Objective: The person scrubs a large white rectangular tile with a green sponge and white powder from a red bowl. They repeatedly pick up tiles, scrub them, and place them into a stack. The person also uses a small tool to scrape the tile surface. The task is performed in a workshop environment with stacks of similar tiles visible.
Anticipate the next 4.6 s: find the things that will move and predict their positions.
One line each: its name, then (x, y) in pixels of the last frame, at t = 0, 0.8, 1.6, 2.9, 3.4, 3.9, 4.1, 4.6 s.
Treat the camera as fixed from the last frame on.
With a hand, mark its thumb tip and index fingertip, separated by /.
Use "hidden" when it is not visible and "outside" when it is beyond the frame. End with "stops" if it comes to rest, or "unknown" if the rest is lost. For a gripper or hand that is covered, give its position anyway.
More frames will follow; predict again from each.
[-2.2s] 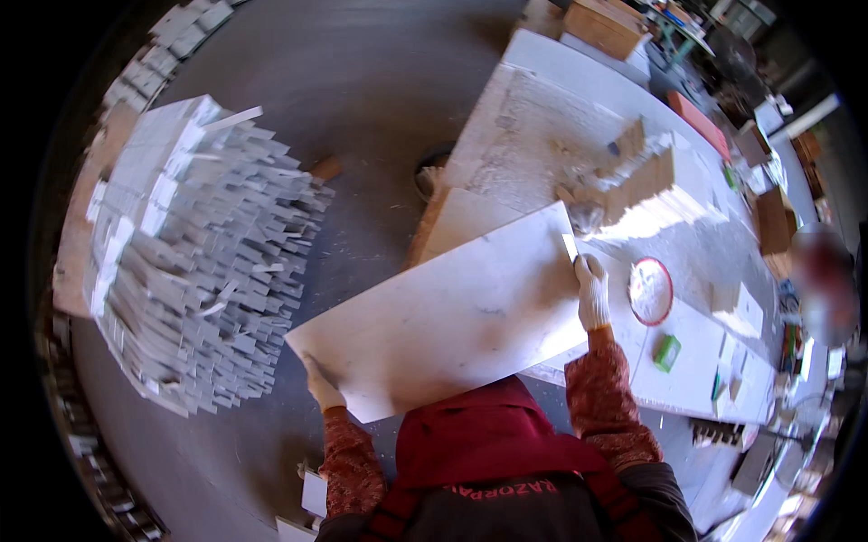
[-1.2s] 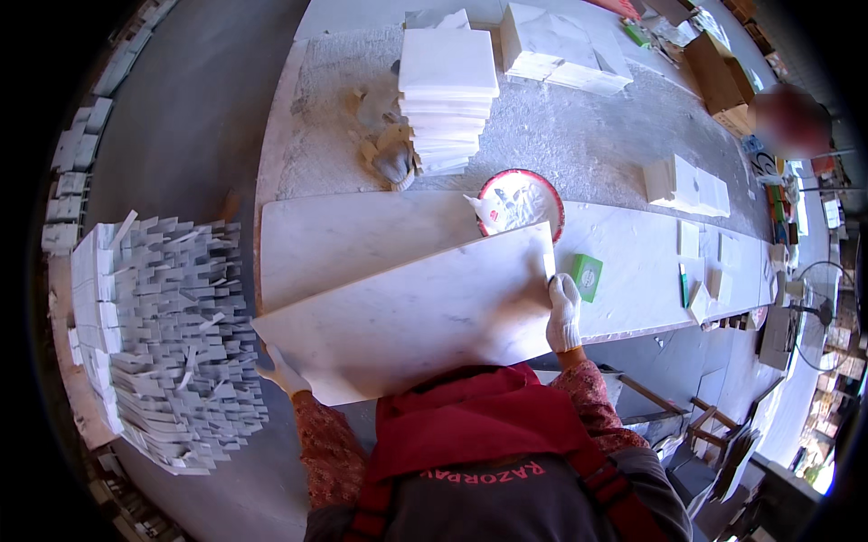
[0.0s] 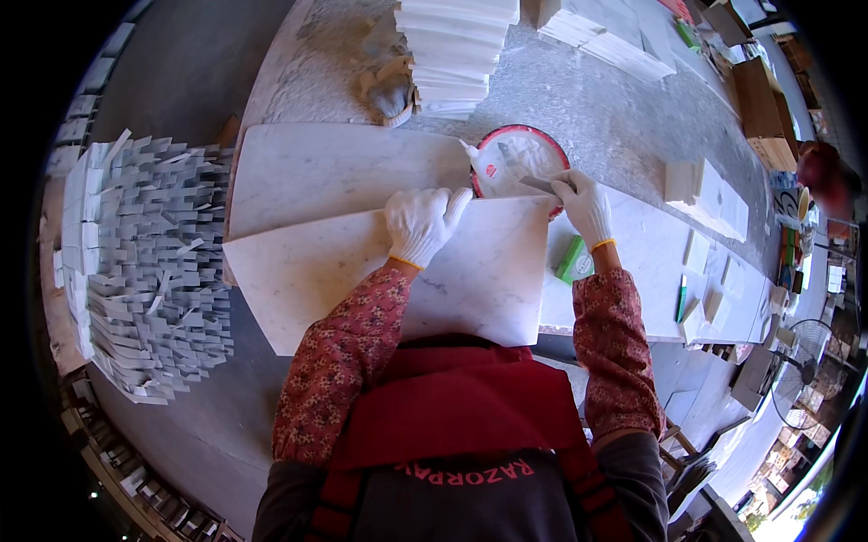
thin metal scraper blade: (538, 184) (548, 185) (542, 200) (563, 192) stops
small white squeeze bottle with red label: (486, 165) (486, 165) (486, 165) (484, 160) (494, 159) (558, 230) stops
right hand: (558, 182)/(555, 181) (567, 189)/(560, 188) (564, 208)/(563, 200) (487, 169)/(500, 156) (484, 161)/(505, 149) (547, 224)/(561, 210) stops

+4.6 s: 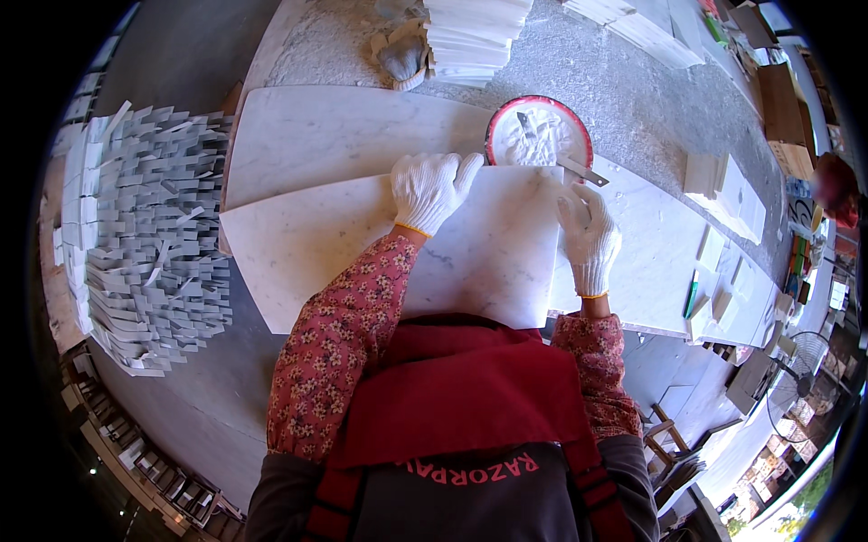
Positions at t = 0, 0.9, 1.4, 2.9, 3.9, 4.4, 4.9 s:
large white marble tile: (407, 249) (406, 249) (406, 248) (392, 255) (360, 204) (338, 215) (354, 218)
small white squeeze bottle with red label: (575, 210) (576, 209) (575, 208) (552, 121) stops
left hand: (477, 160)/(450, 179) (477, 159)/(450, 178) (476, 159)/(450, 179) (249, 269)/(249, 275) (157, 210)/(181, 207) (147, 222)/(150, 208) (171, 207)/(172, 199)
right hand: (562, 200)/(577, 190) (564, 199)/(578, 188) (563, 199)/(577, 188) (551, 231)/(550, 241) (590, 236)/(565, 229) (568, 217)/(550, 190) (554, 216)/(541, 196)

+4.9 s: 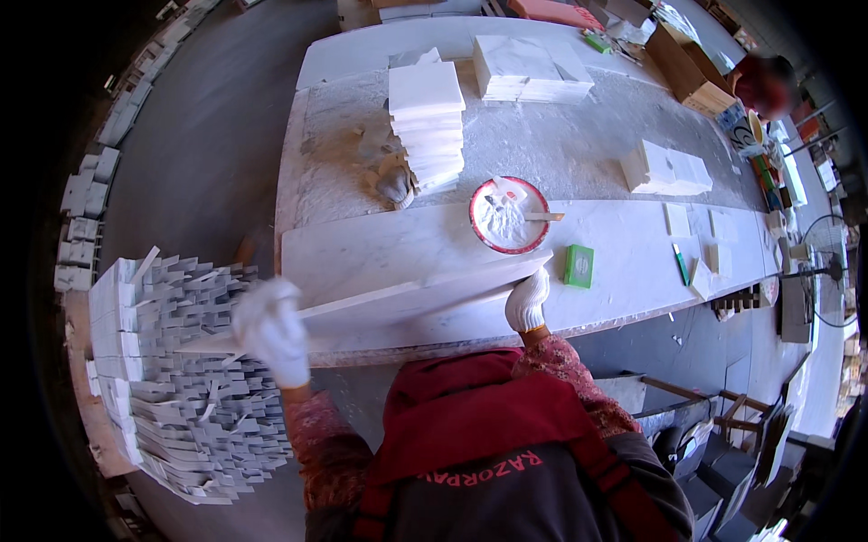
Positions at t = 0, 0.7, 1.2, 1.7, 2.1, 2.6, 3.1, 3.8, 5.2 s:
large white marble tile: (393, 312) (369, 327) (396, 322) (395, 313) (395, 302) (391, 304) (394, 304) (397, 304) (337, 344)
thin metal scraper blade: (544, 217) (544, 217) (520, 218) (518, 223) (575, 229) (551, 256) (555, 258) (564, 267) hidden
left hand: (269, 302)/(264, 301) (300, 305)/(303, 320) (295, 319)/(301, 336) (289, 304)/(294, 321) (290, 286)/(293, 302) (289, 287)/(293, 301) (289, 292)/(295, 304) (288, 295)/(294, 310) (323, 302)/(319, 324)
right hand: (532, 255)/(518, 247) (539, 214)/(540, 214) (519, 222)/(519, 221) (534, 218)/(531, 217) (584, 218)/(575, 217) (578, 253)/(573, 245) (583, 258)/(578, 249) (586, 270)/(584, 259) (498, 201)/(508, 183)

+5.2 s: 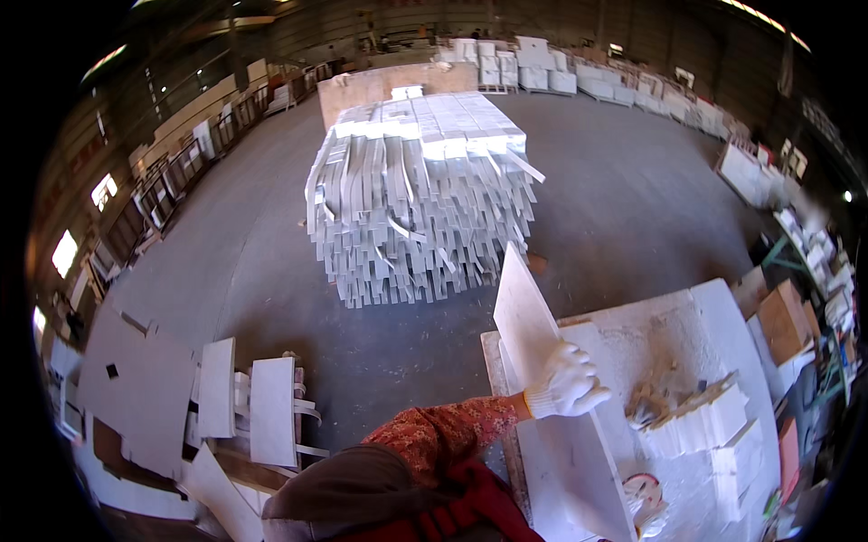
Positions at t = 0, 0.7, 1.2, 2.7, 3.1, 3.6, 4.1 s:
large white marble tile: (563, 406) (565, 422) (579, 452) stops
small white squeeze bottle with red label: hidden (678, 523) outside outside outside stops
left hand: (599, 393)/(578, 391) (584, 384)/(572, 384) (588, 376)/(575, 376) stops
right hand: (633, 491)/(648, 493) (671, 525)/(680, 519) outside outside outside outside outside

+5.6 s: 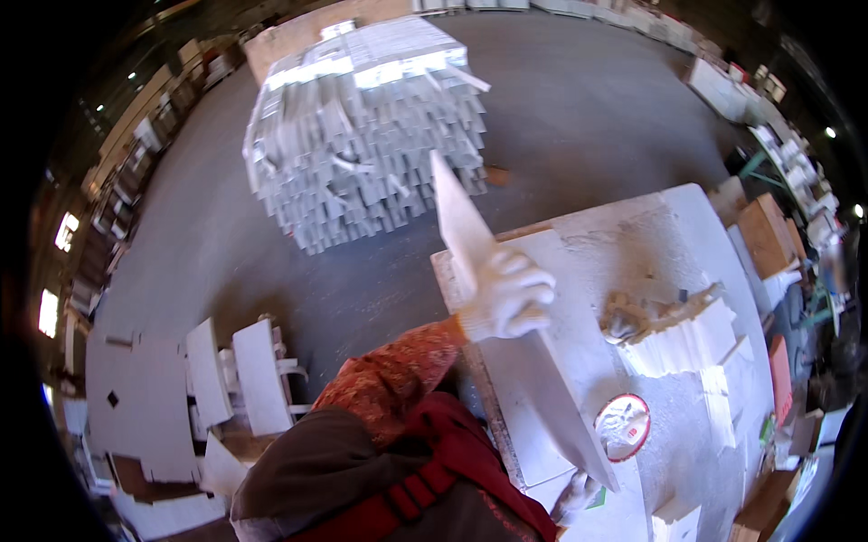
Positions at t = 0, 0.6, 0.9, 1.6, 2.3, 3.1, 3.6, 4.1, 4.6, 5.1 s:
large white marble tile: (522, 346) (532, 319) (511, 320) (518, 341) (495, 327) (475, 338) stops
thin metal scraper blade: (608, 453) (608, 453) (608, 453) (608, 453) (557, 440) (476, 417) (473, 424) (465, 425) (457, 426) (478, 432)
left hand: (545, 308)/(538, 291) (498, 197)/(490, 211) (538, 206)/(517, 214) (529, 244)/(537, 212) (415, 350)/(416, 356) (418, 365)/(444, 377) stops
right hand: (582, 481)/(599, 456) (574, 474)/(576, 465) (513, 455)/(510, 445) (577, 475)/(589, 486) (557, 458)/(560, 454) (483, 439)/(486, 422) (477, 447)/(480, 431) (460, 467)/(460, 450) (464, 450)/(468, 436) (466, 443)/(482, 438)

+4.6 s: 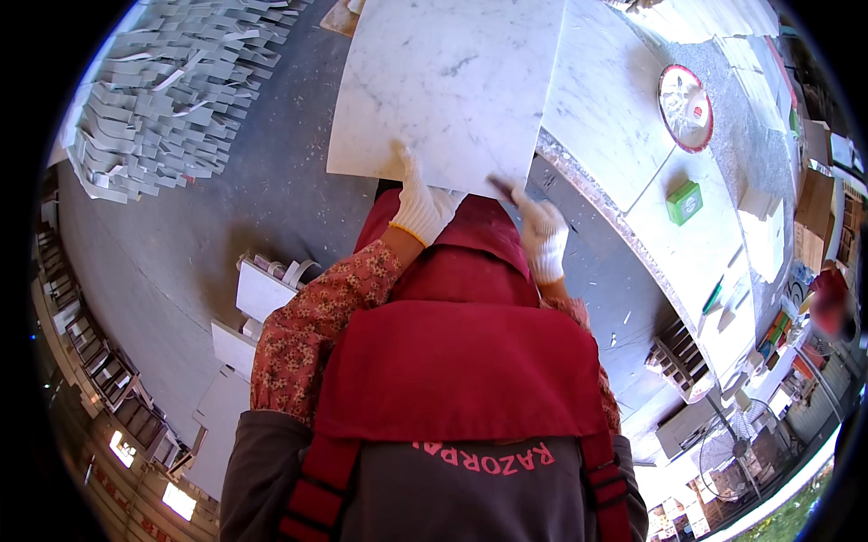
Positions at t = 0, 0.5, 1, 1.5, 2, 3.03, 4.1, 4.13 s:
large white marble tile: (445, 81) (445, 82) (445, 84) (443, 84) (442, 82) (452, 53) (458, 40) (456, 39)
thin metal scraper blade: (503, 187) (533, 179) (531, 182) (528, 181) (525, 189) (550, 130) (679, 120) (677, 119)
left hand: (399, 147)/(438, 142) (404, 144)/(440, 142) (404, 146)/(439, 149) (406, 144)/(439, 146) (403, 145)/(437, 148) (422, 142)/(436, 135) (409, 138)/(431, 141) (407, 138)/(430, 142)
right hand: (530, 211)/(523, 191) (526, 201)/(540, 183) (526, 199)/(537, 182) (524, 190)/(533, 173) (520, 199)/(528, 182) (544, 154)/(542, 137) (677, 130)/(685, 128) (674, 125)/(683, 124)

